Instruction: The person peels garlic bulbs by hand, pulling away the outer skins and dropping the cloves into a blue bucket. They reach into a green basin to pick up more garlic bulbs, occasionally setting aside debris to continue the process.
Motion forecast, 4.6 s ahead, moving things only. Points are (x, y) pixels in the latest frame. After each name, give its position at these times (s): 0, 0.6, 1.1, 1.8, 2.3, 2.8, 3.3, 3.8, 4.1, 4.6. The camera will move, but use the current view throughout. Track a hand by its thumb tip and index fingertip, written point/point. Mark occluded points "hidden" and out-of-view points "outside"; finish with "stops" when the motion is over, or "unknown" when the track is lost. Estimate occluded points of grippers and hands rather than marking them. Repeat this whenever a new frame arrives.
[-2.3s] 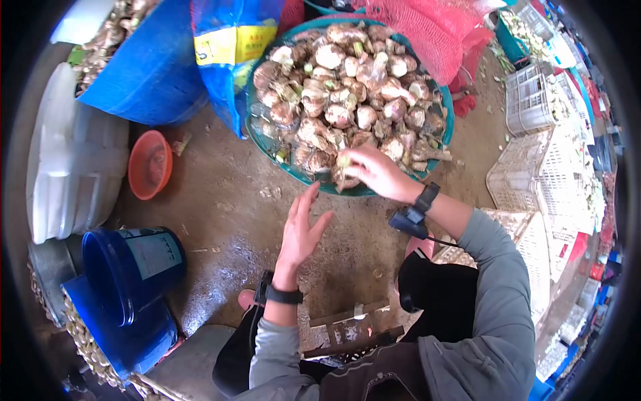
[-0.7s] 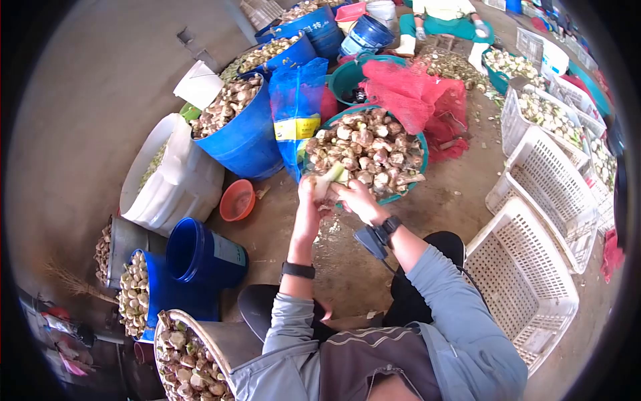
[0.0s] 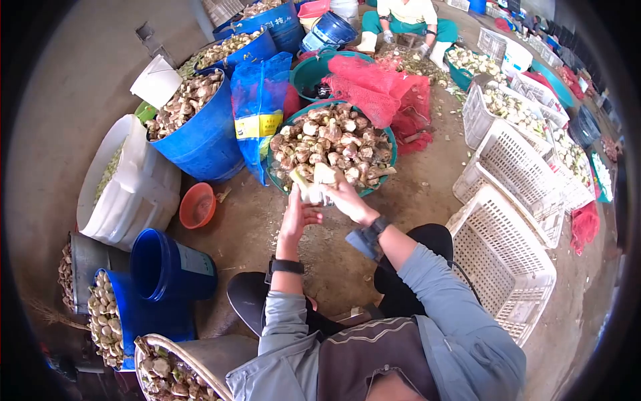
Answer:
empty blue plastic bucket with label: (171, 266) (171, 266) (171, 266) (172, 266) (215, 217) (229, 206) stops
garlic bulb with stem: (311, 190) (296, 205) (256, 217) hidden hidden hidden hidden hidden hidden hidden
garlic bulb with stem: hidden hidden hidden hidden (315, 156) (294, 170) (306, 224) (343, 223) (314, 217) (314, 209)
left hand: (294, 185)/(312, 191) (285, 204)/(294, 199) (248, 213)/(258, 202) (169, 258)/(161, 257) (231, 208)/(227, 206) (306, 183)/(288, 161) (318, 236)/(301, 213) (349, 236)/(338, 210) (321, 227)/(313, 206) (300, 195)/(320, 196)
right hand: (322, 183)/(317, 177) (312, 180)/(307, 188) (271, 213)/(266, 204) (336, 182)/(333, 180) (316, 152)/(321, 145) (301, 158)/(300, 158) (312, 209)/(312, 215) (347, 212)/(347, 221) (328, 210)/(327, 218) (323, 201)/(319, 198)

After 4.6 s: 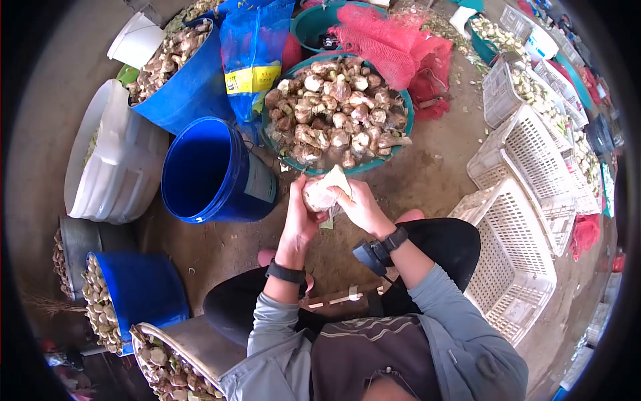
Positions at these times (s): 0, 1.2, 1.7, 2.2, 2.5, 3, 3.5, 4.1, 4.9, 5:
garlic bulb with stem: (317, 194) (303, 197) (317, 190) (311, 204) (329, 200) (296, 201) (280, 194) (214, 167) hidden hidden
left hand: (300, 175)/(325, 178) (311, 191)/(299, 188) (314, 204)/(313, 191) (312, 198)/(303, 192) (316, 198)/(321, 190) (276, 196)/(291, 187) (265, 188)/(275, 178) (255, 152)/(245, 138) (325, 193)/(312, 172) (327, 194)/(315, 173)
right hand: (329, 187)/(324, 180) (324, 192)/(315, 187) (333, 190)/(329, 178) (345, 176)/(327, 179) (354, 170)/(344, 176) (324, 187)/(326, 178) (301, 199)/(300, 196) (342, 158)/(349, 157) (325, 175)/(326, 179) (330, 179)/(328, 184)

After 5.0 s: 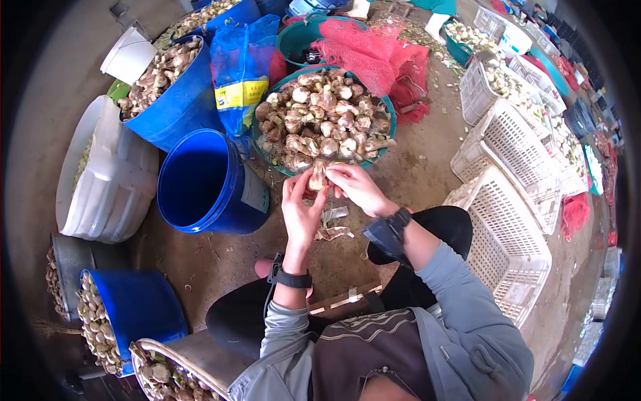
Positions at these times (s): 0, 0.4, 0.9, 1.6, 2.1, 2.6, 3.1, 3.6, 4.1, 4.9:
small garlic bulb: (317, 179) (328, 185) (320, 192) (318, 190) (312, 192) (466, 166) hidden hidden hidden hidden
garlic bulb with short stem: hidden hidden hidden hidden hidden hidden hidden (309, 165) (318, 196) (314, 185)
left hand: (325, 189)/(313, 169) (333, 193)/(323, 173) (303, 177)/(319, 169) (325, 182)/(313, 179) (298, 189)/(302, 180) (445, 166)/(447, 146) (320, 183)/(322, 178) (328, 177)/(292, 153) (334, 206)/(313, 175) (320, 182)/(312, 172)
right hand: (327, 174)/(325, 180) (335, 181)/(338, 182) (329, 181)/(327, 182) (332, 175)/(327, 179) (352, 155)/(350, 161) (336, 191)/(333, 190) (345, 150)/(342, 143) (312, 164)/(306, 155) (334, 178)/(329, 188) (331, 181)/(321, 177)

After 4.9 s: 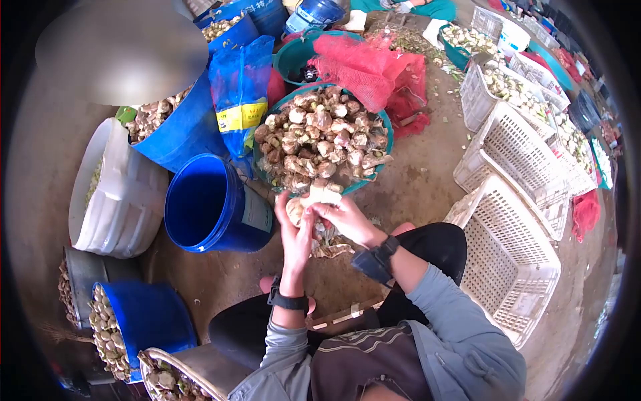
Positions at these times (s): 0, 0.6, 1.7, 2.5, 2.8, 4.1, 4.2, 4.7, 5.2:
garlic bulb with short stem: (298, 211) (297, 218) (297, 216) (292, 213) (297, 212) (292, 214) (294, 213) (281, 211) (242, 198)
left hand: (303, 208)/(298, 197) (305, 212)/(293, 204) (305, 212)/(294, 200) (278, 211)/(280, 199) (299, 212)/(291, 201) (295, 208)/(286, 205) (293, 209)/(284, 205) (283, 208)/(273, 207) (221, 198)/(227, 188)
right hand: (313, 207)/(304, 203) (317, 213)/(311, 208) (314, 217)/(305, 205) (330, 204)/(327, 194) (313, 212)/(314, 206) (310, 211)/(314, 204) (318, 204)/(323, 199) (296, 216)/(297, 208) (328, 214)/(324, 215)

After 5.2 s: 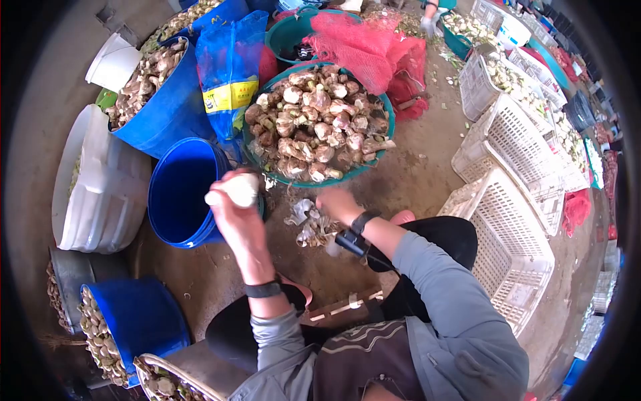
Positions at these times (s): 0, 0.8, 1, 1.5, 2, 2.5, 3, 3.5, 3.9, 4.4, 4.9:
garlic bulb with green stem: hidden (306, 190) (317, 207) (305, 208) (313, 209) (297, 210) (322, 207) (325, 214) (307, 215) (222, 190) hidden
garlic bulb with long stem: (372, 146) (372, 146) (372, 146) (372, 146) (372, 146) (372, 146) (372, 146) (372, 146) (372, 146) (372, 146) (352, 143)
left hand: (214, 192)/(220, 178) (321, 205)/(293, 176) (330, 222)/(305, 195) (323, 210)/(280, 189) (295, 198)/(301, 189) (276, 194)/(308, 197) (312, 202)/(311, 193) (304, 203)/(322, 196) (288, 209)/(305, 199) (208, 188)/(203, 179) (326, 187)/(312, 153)
right hand: (329, 203)/(325, 204) (310, 180)/(316, 179) (321, 197)/(319, 201) (322, 195)/(317, 200) (320, 198)/(315, 191) (328, 199)/(319, 201) (350, 166)/(335, 177) (349, 180)/(341, 182) (383, 147)/(379, 169) (335, 191)/(333, 191) (365, 148)/(367, 143)

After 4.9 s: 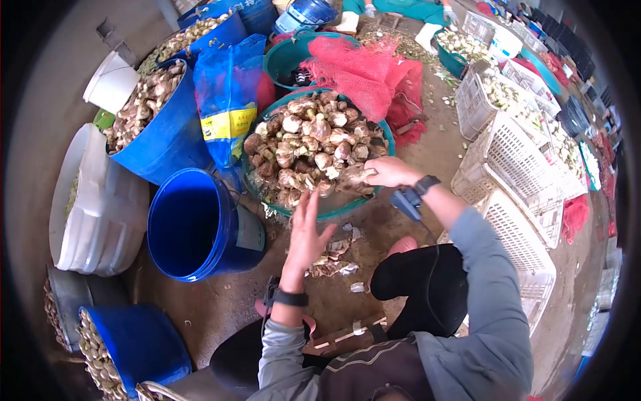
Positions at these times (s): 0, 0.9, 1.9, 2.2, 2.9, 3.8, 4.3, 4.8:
garlic bulb with long stem: (355, 177) (327, 245) (310, 254) (325, 258) (302, 249) (312, 252) (292, 255) (239, 235)
left hand: (331, 225)/(316, 191) (338, 261)/(318, 229) (308, 249)/(301, 242) (308, 252)/(317, 236) (305, 243)/(293, 239) (296, 247)/(288, 240) (268, 247)/(278, 233) (227, 231)/(222, 224)
right hand: (368, 182)/(370, 176) (347, 229)/(335, 232) (334, 243)/(321, 239) (351, 216)/(346, 228) (324, 248)/(329, 243) (333, 243)/(336, 237) (337, 235)/(332, 224) (342, 226)/(341, 227)

